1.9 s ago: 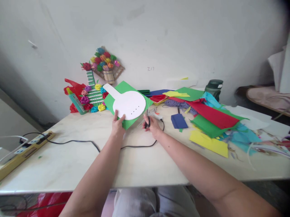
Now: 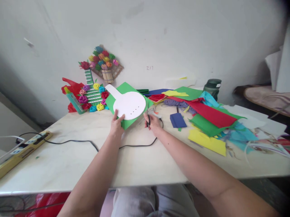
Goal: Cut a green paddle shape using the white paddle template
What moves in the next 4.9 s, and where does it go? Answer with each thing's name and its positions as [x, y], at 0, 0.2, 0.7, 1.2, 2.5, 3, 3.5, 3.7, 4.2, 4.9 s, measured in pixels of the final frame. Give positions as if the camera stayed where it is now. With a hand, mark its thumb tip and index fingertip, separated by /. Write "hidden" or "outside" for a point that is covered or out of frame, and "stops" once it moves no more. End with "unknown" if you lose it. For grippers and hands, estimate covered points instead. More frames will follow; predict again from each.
white paddle template with green sheet: [128, 104] [129, 103] [129, 104] [131, 104] [132, 105] [134, 105] [135, 106] [134, 105] [131, 104] [129, 104]
black-handled scissors: [149, 117] [150, 116] [149, 115] [152, 115] [154, 113] [156, 112] [163, 109] [162, 109] [161, 107] [178, 104]
small green paper scrap: hidden hidden hidden hidden hidden [154, 118] [154, 118] [154, 118] [153, 119] [167, 111]
left hand: [125, 115]/[116, 109] [126, 115]/[117, 109] [125, 115]/[117, 109] [127, 116]/[119, 109] [126, 116]/[120, 109] [129, 116]/[123, 109] [130, 116]/[123, 109] [129, 116]/[122, 108] [127, 115]/[120, 108] [126, 115]/[118, 108]
right hand: [145, 114]/[145, 119] [146, 113]/[147, 119] [145, 113]/[147, 119] [148, 112]/[149, 118] [149, 110]/[152, 112] [152, 112]/[154, 109] [158, 107]/[168, 104] [158, 108]/[161, 108] [161, 111]/[162, 108] [175, 107]/[178, 105]

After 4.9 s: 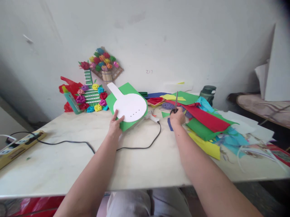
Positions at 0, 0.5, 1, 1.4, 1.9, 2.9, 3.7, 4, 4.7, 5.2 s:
white paddle template with green sheet: [128, 106] [122, 105] [124, 105] [126, 105] [128, 105] [128, 105] [132, 105] [138, 108] [148, 101] [141, 103]
black-handled scissors: [175, 108] [157, 110] [146, 120] [144, 120] [145, 120] [146, 120] [159, 115] [165, 113] [166, 112] [160, 113]
small green paper scrap: [165, 115] [171, 118] stops
left hand: [125, 117]/[117, 110] [122, 116]/[112, 111] [123, 116]/[114, 110] [126, 116]/[116, 110] [127, 116]/[118, 111] [128, 116]/[119, 110] [128, 116]/[118, 108] [129, 119]/[120, 109] [123, 112]/[133, 113] [130, 116]/[128, 111]
right hand: [173, 111]/[176, 109] [152, 110]/[155, 111] [140, 117]/[143, 121] [139, 117]/[142, 122] [141, 116]/[142, 120] [142, 114]/[143, 119] [158, 107]/[157, 113] [159, 107]/[162, 110] [160, 109]/[164, 108] [154, 111]/[157, 110]

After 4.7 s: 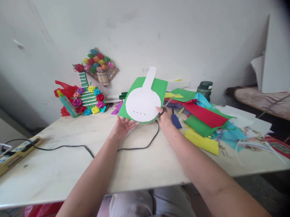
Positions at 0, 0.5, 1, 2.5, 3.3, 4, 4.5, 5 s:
white paddle template with green sheet: [144, 101] [137, 103] [136, 104] [128, 104] [129, 104] stops
black-handled scissors: [163, 111] [157, 112] [157, 112] [147, 116] [147, 116] [148, 116] [149, 115] [149, 113]
left hand: [119, 113]/[130, 113] [127, 116]/[125, 111] [130, 118]/[127, 112] [123, 119]/[119, 113] stops
right hand: [157, 108]/[161, 106] [151, 110]/[154, 109] [150, 110]/[154, 109] [143, 113]/[145, 118] [144, 113]/[144, 118] [142, 114]/[145, 117] [145, 113]/[147, 118] [145, 113]/[148, 117]

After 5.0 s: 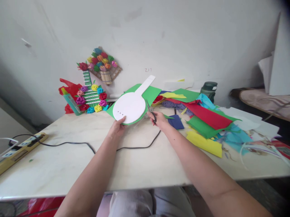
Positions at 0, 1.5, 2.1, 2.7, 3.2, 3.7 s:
white paddle template with green sheet: [132, 105] [135, 107] [136, 107] [136, 107] [125, 105] [135, 112]
black-handled scissors: [151, 113] [155, 113] [155, 113] [155, 112] [159, 109] [173, 106]
left hand: [125, 118]/[123, 112] [127, 119]/[125, 113] [127, 120]/[124, 113] [126, 119]/[124, 113] [119, 117]/[115, 112] [118, 117]/[118, 114]
right hand: [147, 112]/[150, 117] [150, 112]/[154, 116] [150, 112]/[154, 116] [150, 111]/[153, 115] [154, 109]/[157, 110] [165, 104]/[172, 103]

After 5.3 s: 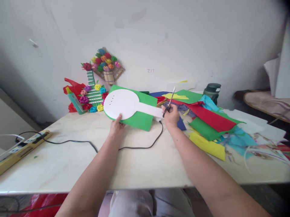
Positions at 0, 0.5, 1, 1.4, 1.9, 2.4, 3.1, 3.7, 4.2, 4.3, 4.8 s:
white paddle template with green sheet: [128, 106] [125, 105] [125, 105] [121, 106] [117, 106] [118, 106] [120, 107] stops
black-handled scissors: hidden hidden hidden [160, 109] [155, 115] [155, 124] [151, 125] [150, 125] stops
left hand: [122, 115]/[118, 111] [120, 114]/[118, 111] [124, 115]/[121, 112] [119, 114]/[117, 113] [116, 114]/[114, 113] [116, 114]/[114, 113] [119, 115]/[117, 113] stops

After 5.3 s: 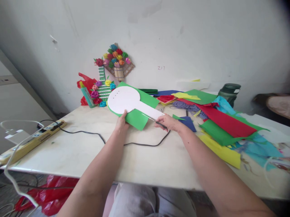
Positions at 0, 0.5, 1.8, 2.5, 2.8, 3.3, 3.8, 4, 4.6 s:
white paddle template with green sheet: [129, 103] [130, 103] [132, 103] [133, 103] stops

